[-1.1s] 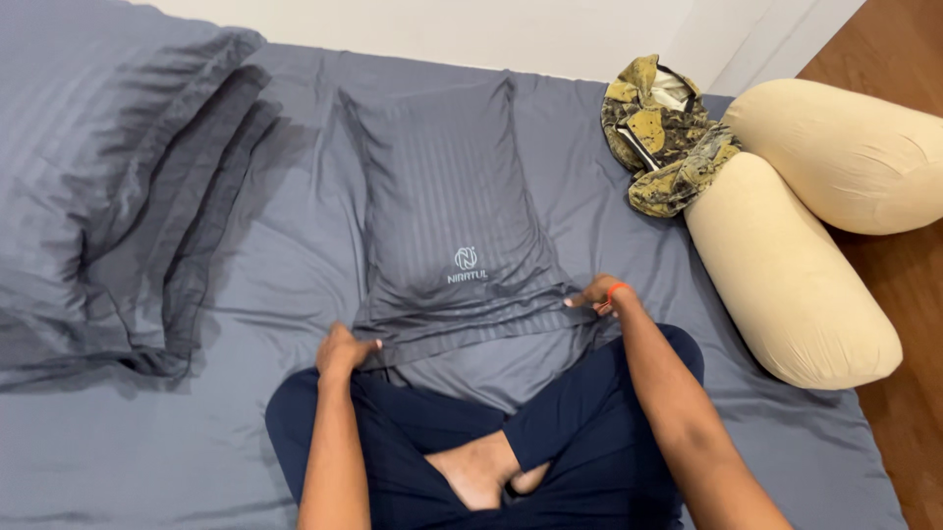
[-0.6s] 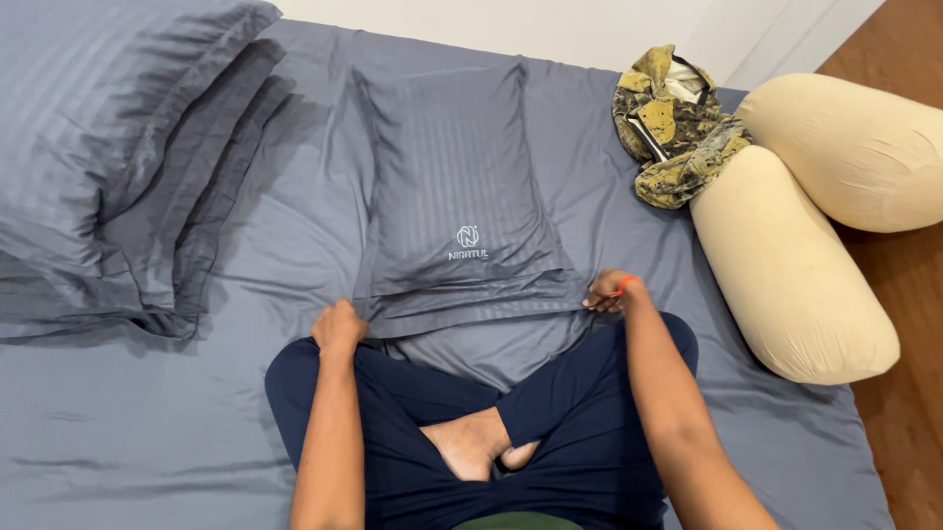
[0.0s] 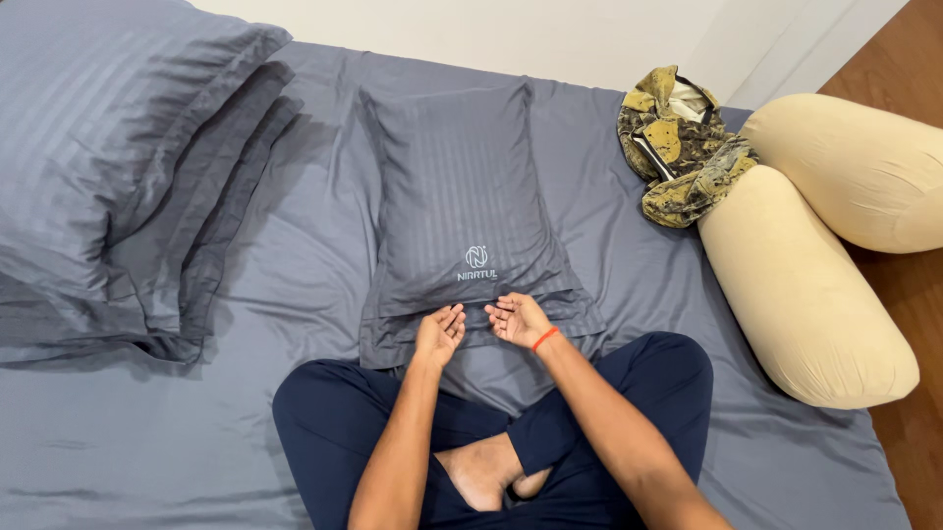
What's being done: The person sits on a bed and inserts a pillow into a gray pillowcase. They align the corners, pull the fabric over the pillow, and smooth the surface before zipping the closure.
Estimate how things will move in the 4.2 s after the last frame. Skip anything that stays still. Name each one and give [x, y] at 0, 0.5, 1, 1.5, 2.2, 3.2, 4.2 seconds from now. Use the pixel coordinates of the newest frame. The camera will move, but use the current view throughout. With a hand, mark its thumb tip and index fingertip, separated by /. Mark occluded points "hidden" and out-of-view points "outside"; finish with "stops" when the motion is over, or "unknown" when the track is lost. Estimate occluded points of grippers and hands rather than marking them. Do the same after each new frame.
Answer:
pillow in gray striped pillowcase: [464, 211] [462, 203] [464, 205] [465, 203] [466, 205] [466, 208] outside
left hand: [448, 309]/[450, 304] [438, 299]/[439, 300] [437, 296]/[439, 298] [436, 288]/[433, 284] [406, 294]/[400, 301] [404, 267]/[395, 285] outside
right hand: [504, 296]/[500, 302] [521, 286]/[520, 282] [524, 281]/[519, 283] [538, 273]/[536, 277] [552, 283]/[552, 289] [531, 199]/[531, 207] outside

